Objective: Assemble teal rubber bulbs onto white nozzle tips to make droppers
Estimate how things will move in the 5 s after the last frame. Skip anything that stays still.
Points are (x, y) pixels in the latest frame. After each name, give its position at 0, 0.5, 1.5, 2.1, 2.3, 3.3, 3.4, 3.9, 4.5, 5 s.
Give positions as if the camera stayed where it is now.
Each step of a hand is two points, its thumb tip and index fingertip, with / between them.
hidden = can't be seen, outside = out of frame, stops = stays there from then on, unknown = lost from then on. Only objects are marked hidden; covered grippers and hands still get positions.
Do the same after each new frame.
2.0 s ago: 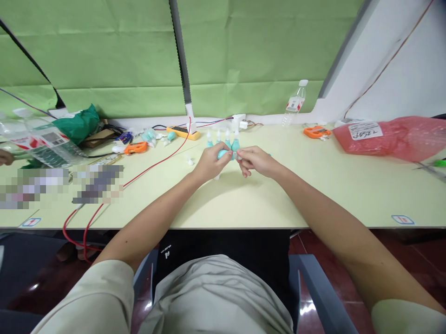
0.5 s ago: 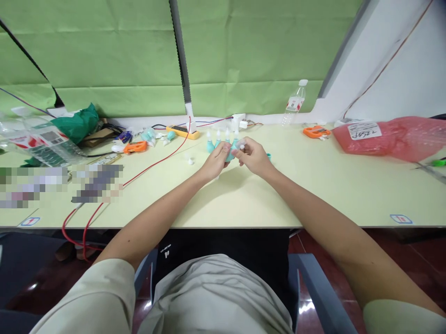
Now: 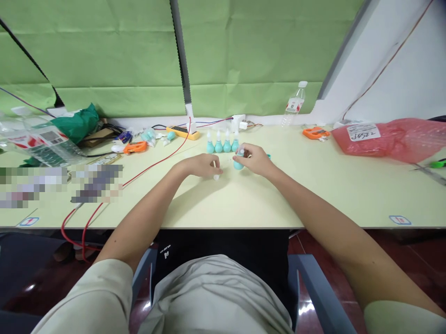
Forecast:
white nozzle tip: (216, 173) (218, 164) (221, 147) (233, 151) stops
left hand: (223, 171)/(218, 169) (219, 160)/(221, 157) (224, 149)/(225, 151) (236, 149)/(234, 150) (230, 144)/(229, 146) (233, 148)/(233, 149) stops
right hand: (235, 158)/(241, 158) (232, 173)/(236, 167) (245, 141)/(243, 146) (240, 150)/(238, 152) (240, 150)/(239, 152) (235, 152)/(238, 154) (233, 154)/(237, 153) stops

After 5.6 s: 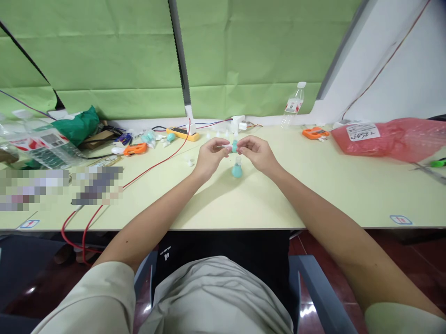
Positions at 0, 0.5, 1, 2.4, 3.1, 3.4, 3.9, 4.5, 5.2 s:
teal rubber bulb: (237, 171) (235, 170) (240, 160) (243, 159) (243, 162) (237, 160) (238, 159) (248, 141) (243, 148)
white nozzle tip: (229, 147) (230, 152) (228, 153) (231, 157) (232, 159) (228, 150) (228, 151) (253, 128) (245, 135)
left hand: (234, 149)/(229, 145) (233, 156)/(232, 151) (230, 156)/(229, 152) (238, 156)/(233, 157) (237, 157)/(232, 164) (229, 144)/(225, 153) (230, 146)/(228, 153) (192, 137)/(194, 139) (183, 145)/(186, 148)
right hand: (236, 151)/(239, 147) (231, 171)/(234, 156) (235, 162)/(230, 161) (237, 162)/(238, 165) (236, 165)/(236, 168) (228, 167)/(230, 164) (228, 165)/(235, 166) (247, 140)/(250, 134) (242, 147)/(243, 141)

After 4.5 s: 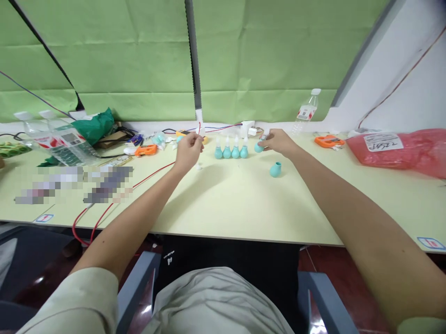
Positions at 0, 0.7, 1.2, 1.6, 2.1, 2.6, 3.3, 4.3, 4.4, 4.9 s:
teal rubber bulb: (275, 170) (275, 170) (275, 170) (275, 170) (271, 170) (255, 171) stops
white nozzle tip: (265, 135) (256, 141) stops
translucent white connector: (199, 166) (199, 166) (199, 166) (196, 163) (221, 174) (243, 179) (232, 174) (230, 171) stops
left hand: (202, 141)/(204, 143) (192, 149)/(195, 152) (190, 149)/(193, 151) (198, 169)/(202, 162) (225, 176)/(225, 176) (244, 178)/(246, 180) (229, 179)/(238, 170) (220, 167)/(223, 166) (221, 170)/(222, 170) (222, 171)/(226, 167)
right hand: (257, 146)/(260, 140) (251, 153)/(253, 146) (249, 155)/(252, 147) (271, 132)/(273, 138) (266, 173)/(265, 171) (250, 172)/(248, 171) stops

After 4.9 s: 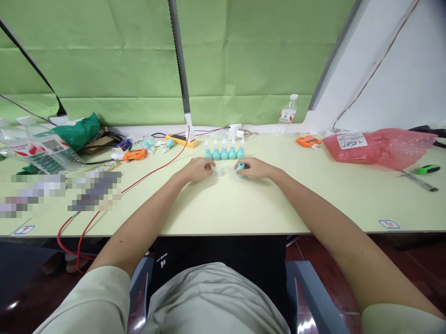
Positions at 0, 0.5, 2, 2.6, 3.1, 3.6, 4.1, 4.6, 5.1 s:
translucent white connector: (217, 170) (219, 160) (239, 153) (237, 156) (237, 157) (232, 162) stops
left hand: (212, 172)/(215, 169) (223, 164)/(221, 160) (222, 162)/(225, 157) (222, 159)/(225, 153) (225, 157)/(224, 155) (229, 163)/(230, 162) stops
right hand: (238, 173)/(236, 171) (239, 160)/(236, 155) (241, 156)/(238, 152) (239, 159)/(236, 156) (237, 160)/(234, 156) (234, 163)/(230, 161) (233, 163)/(230, 162) stops

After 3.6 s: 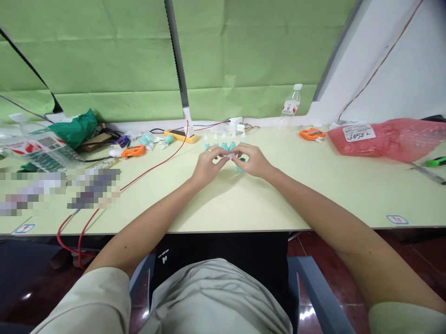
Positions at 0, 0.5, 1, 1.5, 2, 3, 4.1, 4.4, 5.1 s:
right hand: (234, 159)/(230, 156) (233, 159)/(230, 157) (234, 158)/(228, 158) (232, 159)/(226, 158) (230, 159)/(227, 158) (231, 158)/(228, 157) (230, 161)/(226, 160) (230, 160)/(228, 160) (236, 152)/(237, 148)

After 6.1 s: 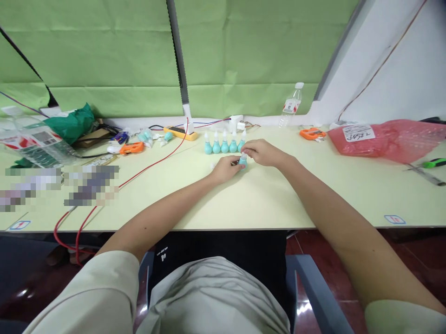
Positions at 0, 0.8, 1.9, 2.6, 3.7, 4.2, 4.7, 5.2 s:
white nozzle tip: (212, 166) (212, 166) hidden (220, 162) (229, 158) (228, 158) (227, 158) (221, 152)
left hand: (246, 165)/(245, 167) (246, 165)/(244, 169) (241, 167)/(240, 165) (219, 166)/(221, 163) (226, 161)/(234, 163) unknown
right hand: (247, 152)/(244, 157) (247, 153)/(244, 158) (238, 158)/(239, 159) (234, 165)/(235, 161) stops

